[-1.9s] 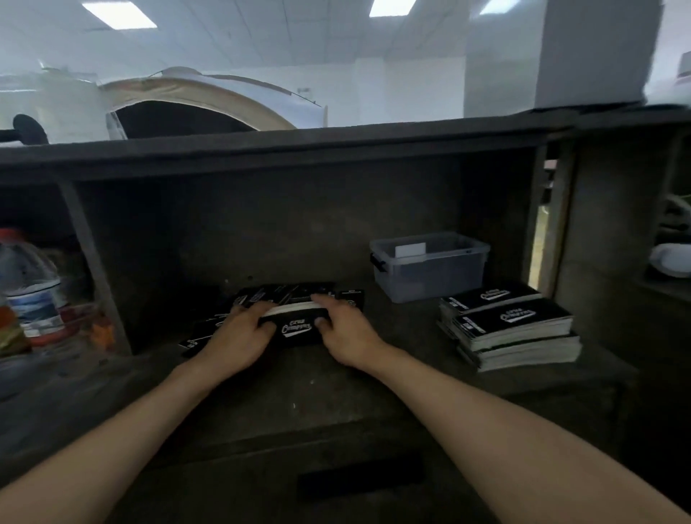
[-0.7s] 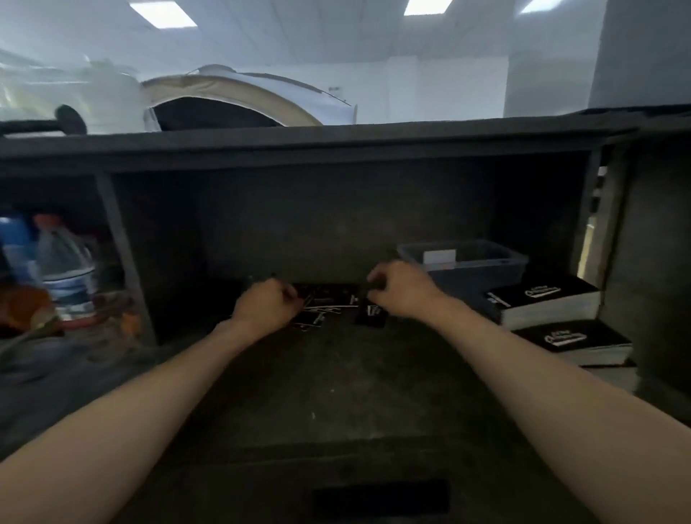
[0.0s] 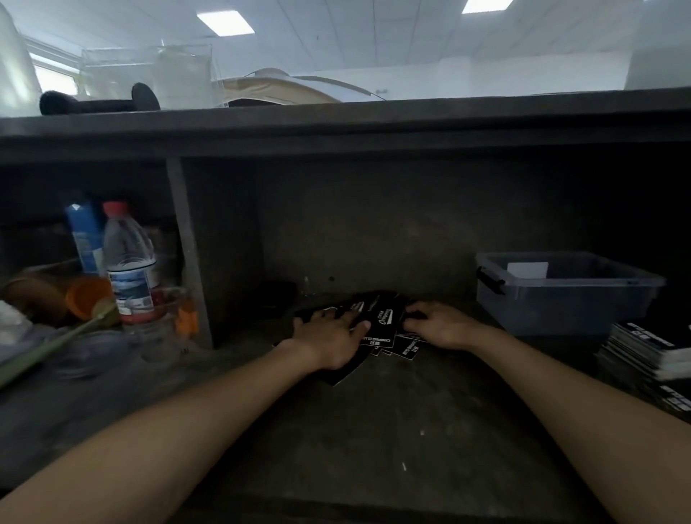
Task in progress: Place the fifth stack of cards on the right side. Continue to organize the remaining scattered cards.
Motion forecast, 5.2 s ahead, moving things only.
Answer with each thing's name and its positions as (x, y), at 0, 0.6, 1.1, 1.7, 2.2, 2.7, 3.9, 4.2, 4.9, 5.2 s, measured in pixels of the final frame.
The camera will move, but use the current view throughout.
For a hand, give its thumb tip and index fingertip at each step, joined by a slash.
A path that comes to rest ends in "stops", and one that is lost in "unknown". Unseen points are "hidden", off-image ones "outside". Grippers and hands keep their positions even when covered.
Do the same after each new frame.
bundle of black logo cards: hidden (378, 327) (389, 348) (371, 347) (363, 352) (363, 346) (381, 357) (375, 351) stops
black logo card: hidden hidden hidden (394, 309) (409, 284) (394, 302) hidden hidden hidden hidden
left hand: (366, 324)/(359, 312) (349, 346)/(356, 325) (369, 344)/(371, 321) (345, 355)/(350, 349) (336, 353)/(351, 345) (340, 350)/(348, 318) (354, 357)/(359, 352) (349, 361)/(357, 347) (354, 355)/(369, 338) (357, 352)/(358, 332)
right hand: (400, 322)/(402, 310) (399, 338)/(398, 320) (398, 346)/(399, 331) (408, 327)/(402, 315) (402, 301)/(407, 242) (406, 303)/(397, 265) (414, 328)/(421, 304) (427, 309)/(425, 297) (430, 344)/(434, 326) (408, 329)/(398, 325)

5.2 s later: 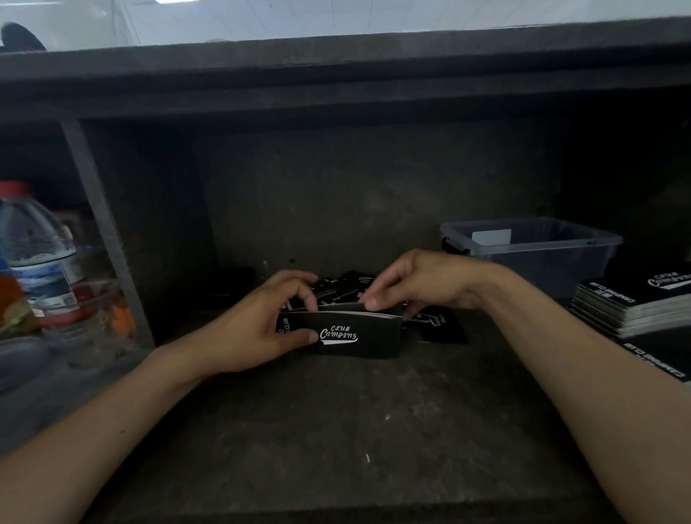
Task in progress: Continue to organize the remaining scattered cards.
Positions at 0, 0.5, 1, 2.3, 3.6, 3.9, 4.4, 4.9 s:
black logo card: hidden hidden hidden (379, 295) (391, 319) hidden hidden hidden
black logo card: hidden hidden hidden hidden hidden (383, 300) (394, 302) (406, 276)
left hand: (316, 336)/(316, 314) (328, 342)/(325, 339) (322, 344)/(327, 311) (321, 338)/(326, 330) (318, 338)/(334, 298) (321, 339)/(334, 314) (321, 338)/(333, 315) (319, 339)/(330, 318)
right hand: (371, 307)/(361, 303) (406, 293)/(403, 279) (372, 279)/(358, 273) (394, 306)/(390, 295) (360, 295)/(358, 299) (391, 310)/(384, 294) (394, 298)/(394, 279) (412, 248)/(398, 253)

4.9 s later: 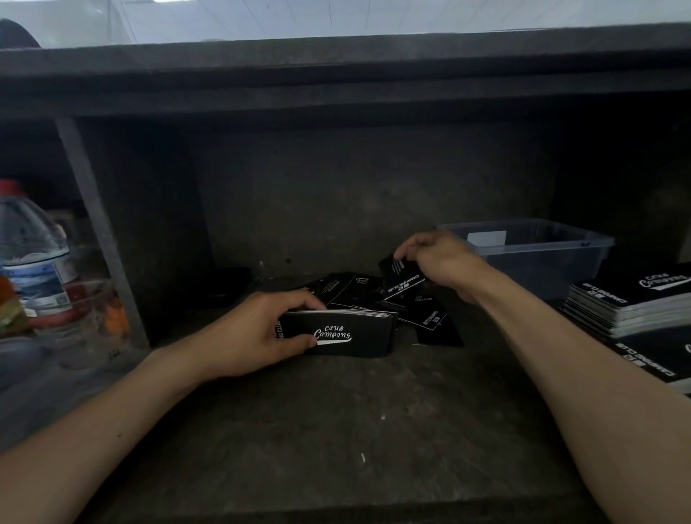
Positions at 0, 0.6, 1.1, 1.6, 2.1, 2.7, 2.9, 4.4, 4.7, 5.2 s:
black logo card: (402, 277) (389, 317) hidden hidden hidden hidden hidden hidden hidden hidden
black logo card: (415, 310) (415, 310) (395, 305) (402, 269) (364, 294) hidden hidden hidden hidden hidden
black logo card: hidden hidden hidden (436, 327) (436, 327) (436, 327) (436, 328) (361, 302) hidden hidden
left hand: (315, 339)/(326, 318) (317, 342)/(327, 280) (317, 343)/(323, 317) (318, 344)/(321, 320) (316, 343)/(314, 305) (319, 346)/(326, 317) (319, 346)/(326, 318) (318, 345)/(324, 278) (320, 345)/(326, 325) (320, 350)/(317, 311)
right hand: (408, 249)/(394, 254) (358, 297)/(354, 305) (394, 300)/(400, 287) (407, 254)/(401, 252) (374, 287)/(377, 283) (385, 309)/(399, 292) (410, 294)/(401, 291) (365, 298)/(354, 302) (387, 305)/(375, 285) (372, 272)/(367, 271)

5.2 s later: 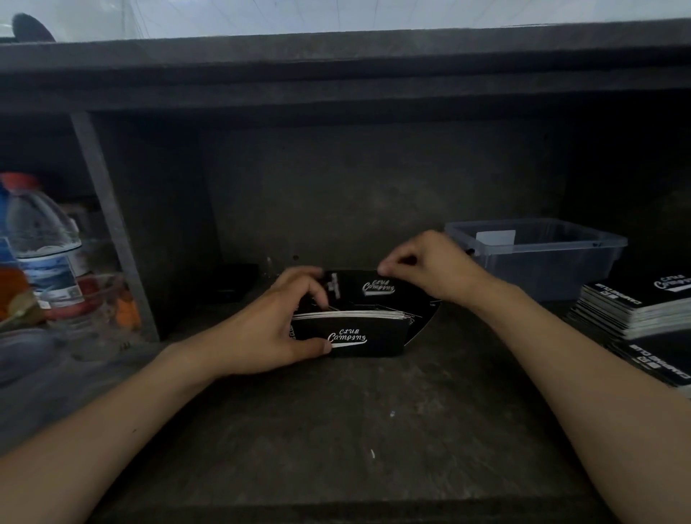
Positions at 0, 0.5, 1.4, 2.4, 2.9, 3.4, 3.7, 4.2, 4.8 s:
bundle of black logo cards: (347, 334) (347, 332) (345, 333) (335, 329) (335, 328) (341, 329) (290, 335) (296, 335) (312, 339)
black logo card: hidden hidden (396, 301) (432, 312) (444, 322) (398, 315) (335, 297) (358, 317) hidden
left hand: (329, 346)/(326, 308) (329, 344)/(337, 323) (325, 339)/(324, 337) (316, 339)/(316, 330) (315, 340)/(324, 323) (320, 334)/(329, 285) (276, 338)/(277, 329) (276, 337)/(291, 321) (296, 346)/(310, 330)
right hand: (381, 269)/(377, 268) (394, 298)/(393, 296) (400, 308)/(398, 288) (422, 312)/(397, 302) (435, 330)/(433, 296) (371, 278)/(355, 281) (352, 284)/(342, 269) (333, 308)/(322, 285) (368, 317)/(365, 300)

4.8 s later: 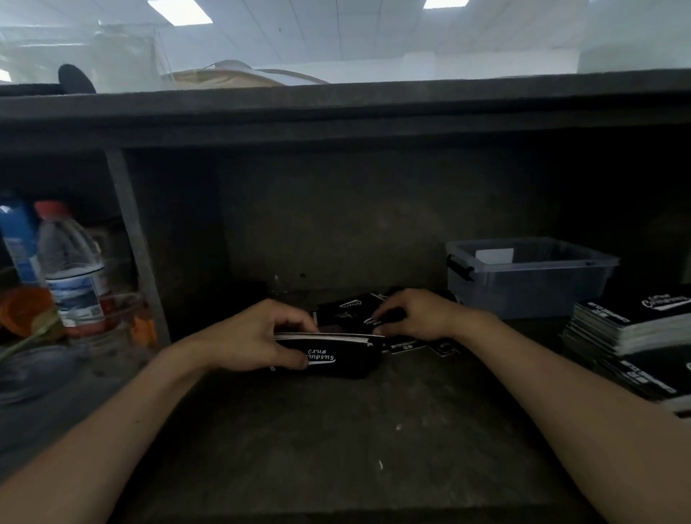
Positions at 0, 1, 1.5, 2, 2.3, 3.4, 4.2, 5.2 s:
bundle of black logo cards: (321, 355) (328, 346) (322, 346) (332, 350) (331, 350) (326, 348) (331, 346) (334, 349)
black logo card: (369, 321) (364, 297) hidden hidden hidden hidden hidden hidden
black logo card: hidden hidden (412, 312) (398, 308) (382, 319) hidden hidden hidden
left hand: (306, 362)/(318, 347) (317, 358)/(318, 332) (313, 349)/(339, 316) (324, 360)/(335, 328) (323, 367)/(326, 328) (310, 351)/(324, 343) (320, 352)/(316, 321) (324, 356)/(327, 309)
right hand: (373, 333)/(369, 317) (370, 280)/(366, 271) (408, 309)/(396, 296) (384, 287)/(381, 286) (367, 297)/(365, 294) (376, 335)/(369, 306) (381, 299)/(381, 293) (357, 313)/(350, 308)

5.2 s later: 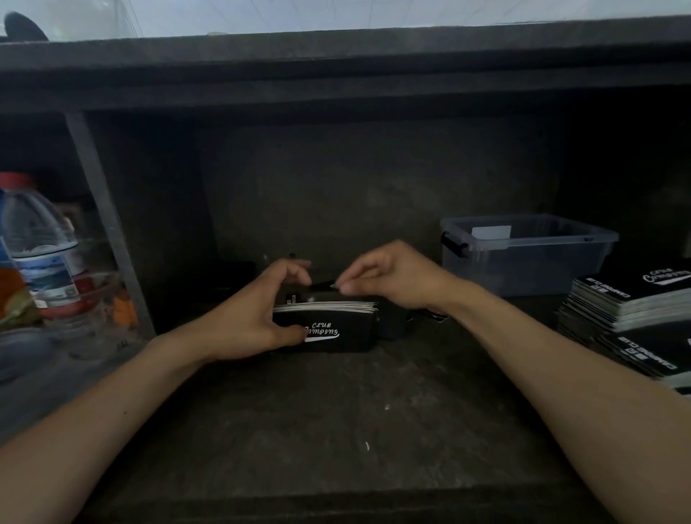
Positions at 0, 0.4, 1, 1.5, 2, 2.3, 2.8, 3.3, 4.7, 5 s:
black logo card: hidden (407, 297) (424, 308) (424, 264) (374, 276) (340, 295) hidden hidden hidden hidden
black logo card: hidden hidden hidden (433, 304) (433, 304) (433, 304) (430, 298) (374, 267) hidden hidden
black logo card: hidden (389, 318) (389, 318) (389, 318) (389, 318) (389, 318) (389, 318) (389, 318) (395, 315) (384, 302)
left hand: (310, 336)/(313, 287) (309, 332)/(319, 308) (309, 333)/(309, 322) (310, 334)/(312, 325) (308, 338)/(319, 278) (309, 337)/(313, 258) (307, 337)/(309, 327) (306, 338)/(321, 298) (309, 335)/(311, 326) (308, 334)/(311, 327)
right hand: (345, 291)/(338, 286) (404, 307)/(410, 293) (404, 314)/(414, 286) (418, 260)/(424, 262) (370, 269)/(372, 233) (363, 285)/(365, 292) (411, 303)/(419, 270) (369, 260)/(374, 220) (411, 318)/(366, 301) (393, 306)/(397, 294)

